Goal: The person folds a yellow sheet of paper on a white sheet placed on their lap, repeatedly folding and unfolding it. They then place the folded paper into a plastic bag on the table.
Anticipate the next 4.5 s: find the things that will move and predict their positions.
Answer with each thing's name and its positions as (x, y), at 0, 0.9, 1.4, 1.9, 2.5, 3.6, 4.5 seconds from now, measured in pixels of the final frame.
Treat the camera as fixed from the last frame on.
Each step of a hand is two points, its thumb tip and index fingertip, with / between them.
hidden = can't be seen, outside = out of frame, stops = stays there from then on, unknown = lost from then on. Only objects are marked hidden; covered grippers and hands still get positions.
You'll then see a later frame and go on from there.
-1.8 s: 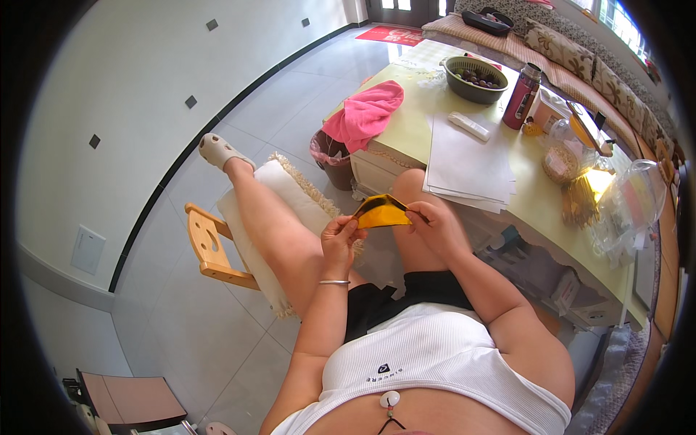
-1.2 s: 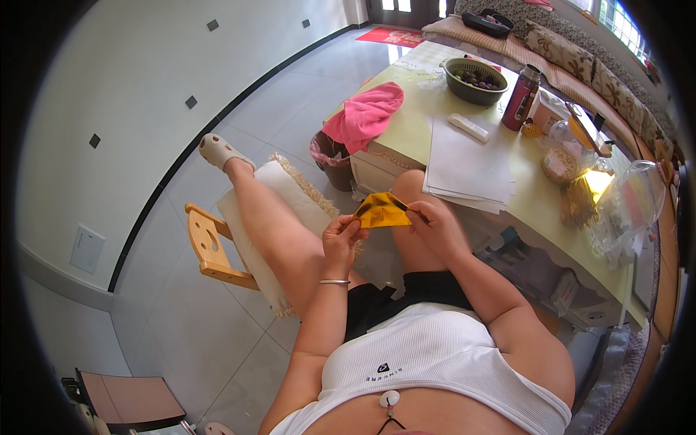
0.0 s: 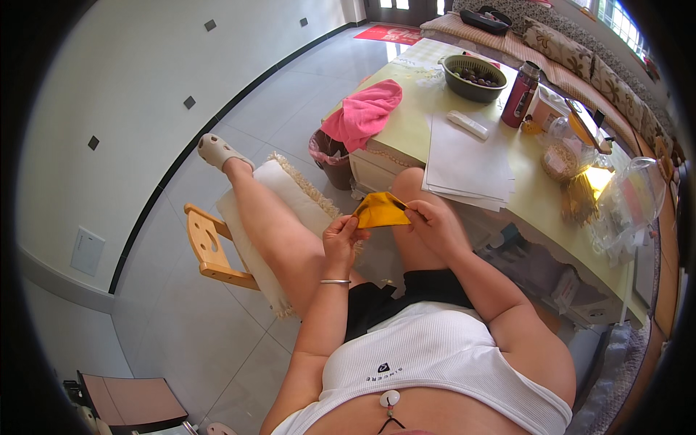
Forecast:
folded gold foil paper: (382, 211) (380, 210) (378, 205) (388, 207) (450, 153) (598, 183) hidden
left hand: (352, 218)/(354, 216) (348, 218)/(352, 216) (344, 217)/(348, 215) (361, 222)/(362, 219) (394, 213)/(398, 207) (368, 216)/(371, 216) (439, 200)/(441, 170)
right hand: (407, 214)/(404, 208) (409, 209)/(400, 207) (416, 204)/(403, 205) (418, 204)/(412, 207) (450, 174)/(446, 166) (599, 184)/(604, 181) (481, 213)/(480, 174)

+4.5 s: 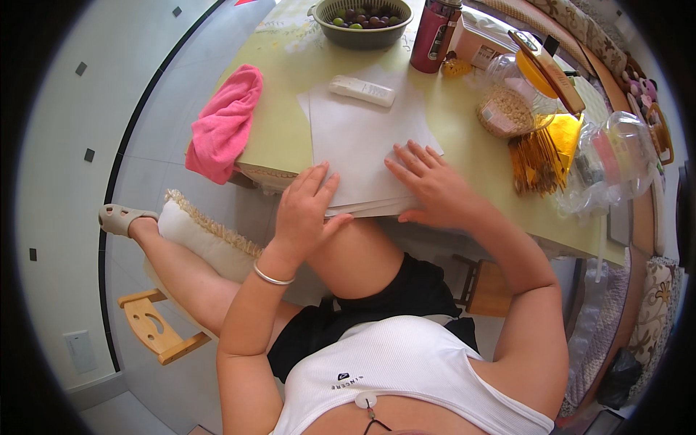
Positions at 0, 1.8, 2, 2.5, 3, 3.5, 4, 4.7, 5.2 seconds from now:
stack of white-backed paper sheets: (364, 150) (378, 133) (380, 146) (388, 153) (380, 122) (382, 130) (379, 119) (381, 147) (376, 148)
left hand: (343, 213)/(334, 176) (344, 184)/(352, 166) (350, 199)/(362, 178) (335, 165)/(338, 161) (362, 169)/(365, 159) (362, 187)/(368, 171) (337, 171)/(351, 159) (358, 198)/(364, 184) (350, 203)/(361, 186)
right hand: (404, 210)/(392, 162) (441, 157)/(434, 143) (442, 161)/(435, 147) (439, 163)/(434, 145) (411, 177)/(411, 159) (414, 190)/(418, 178) (428, 170)/(443, 121) (384, 106)/(380, 87) (381, 103)/(371, 86)

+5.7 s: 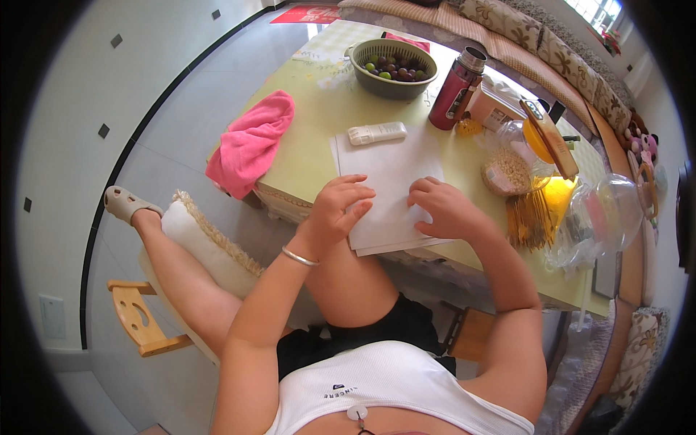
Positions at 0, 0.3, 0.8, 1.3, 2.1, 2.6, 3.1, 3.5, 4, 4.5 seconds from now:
left hand: (373, 205)/(373, 197) (363, 195)/(371, 199) (356, 194)/(365, 200) (363, 211)/(371, 197) (349, 190)/(341, 194) (349, 182)/(337, 190) (355, 182)/(342, 183) (368, 183)/(372, 170) (395, 219)/(384, 177) (377, 231)/(357, 182)
right hand: (421, 226)/(415, 206) (417, 210)/(416, 206) (408, 229)/(405, 220) (407, 207)/(403, 202) (431, 183)/(433, 185) (425, 174)/(435, 181) (431, 175)/(443, 181) (430, 172)/(443, 179) (432, 171)/(436, 158) (415, 218)/(423, 178)

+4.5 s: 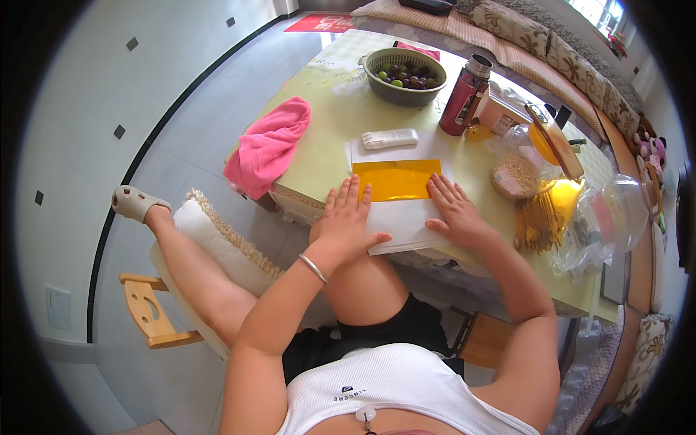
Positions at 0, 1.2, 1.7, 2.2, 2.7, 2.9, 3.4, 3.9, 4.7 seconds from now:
gold foil sheet with white back: (396, 182) (395, 186) (397, 189) (397, 197) (391, 198) (414, 190) (399, 201) (398, 201) (389, 201)
left hand: (386, 232)/(368, 185) (359, 178)/(359, 177) (361, 185)/(355, 192) (362, 197)/(350, 197) (366, 194)/(359, 179) (390, 218)/(391, 187) (376, 219)/(364, 189) (372, 202)/(365, 194) (369, 196)/(364, 191)
right hand: (423, 221)/(431, 182) (434, 174)/(433, 165) (436, 179)/(436, 185) (435, 190)/(438, 191) (388, 232)/(391, 190) (386, 235)/(391, 189) (431, 206)/(429, 185) (425, 200)/(423, 193) (406, 193)/(405, 188)

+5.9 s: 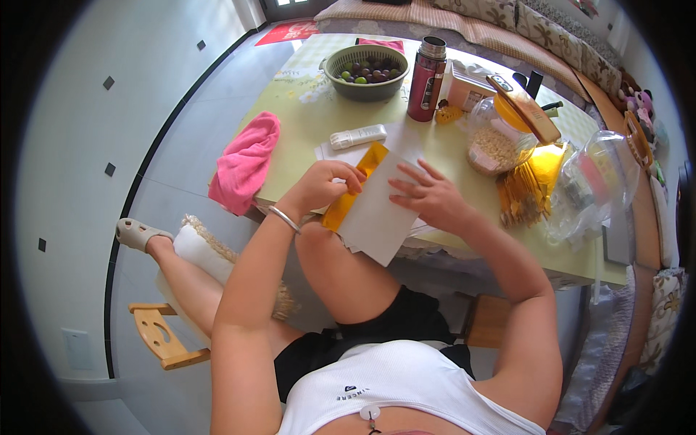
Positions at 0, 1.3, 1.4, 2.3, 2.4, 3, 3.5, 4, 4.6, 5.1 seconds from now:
gold foil sheet with white back: (372, 202) (375, 194) (376, 195) (379, 189) (376, 187) (376, 185) (372, 181) (370, 187) (370, 176) (369, 176)
left hand: (347, 187)/(358, 189) (350, 212)/(349, 209) (353, 212)/(351, 208) (373, 220)/(360, 187) (388, 233)/(372, 192) (389, 232)/(368, 185) (389, 234)/(379, 189) (368, 240)/(338, 188) (380, 234)/(369, 187) (380, 211)/(376, 199)
right hand: (415, 205)/(395, 196) (399, 194)/(399, 188) (397, 195)/(398, 190) (392, 177)/(399, 177) (392, 176)/(399, 175) (397, 173)/(405, 175) (394, 180)/(395, 158) (396, 221)/(403, 179) (401, 210)/(400, 190) (404, 200)/(404, 195)

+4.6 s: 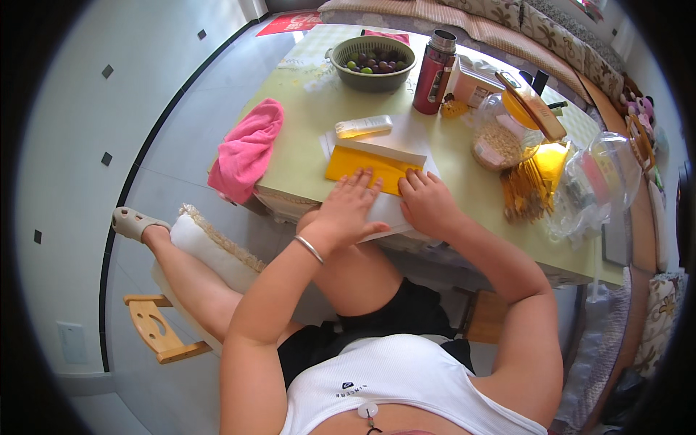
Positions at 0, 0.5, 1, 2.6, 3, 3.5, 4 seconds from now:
gold foil sheet with white back: (375, 166) (374, 166) (372, 162) (369, 171) (375, 184) (371, 182) (371, 180)
left hand: (385, 226)/(374, 177) (384, 202)/(381, 189) (385, 182)/(378, 187) (336, 195)/(347, 185) (355, 212)/(360, 207) (345, 191)/(339, 191) (347, 189)/(338, 193)
right hand: (406, 201)/(405, 181) (409, 192)/(408, 187) (397, 171)/(403, 167) (396, 226)/(377, 195) (400, 211)/(392, 202) (375, 201)/(383, 199) (375, 199)/(371, 186)

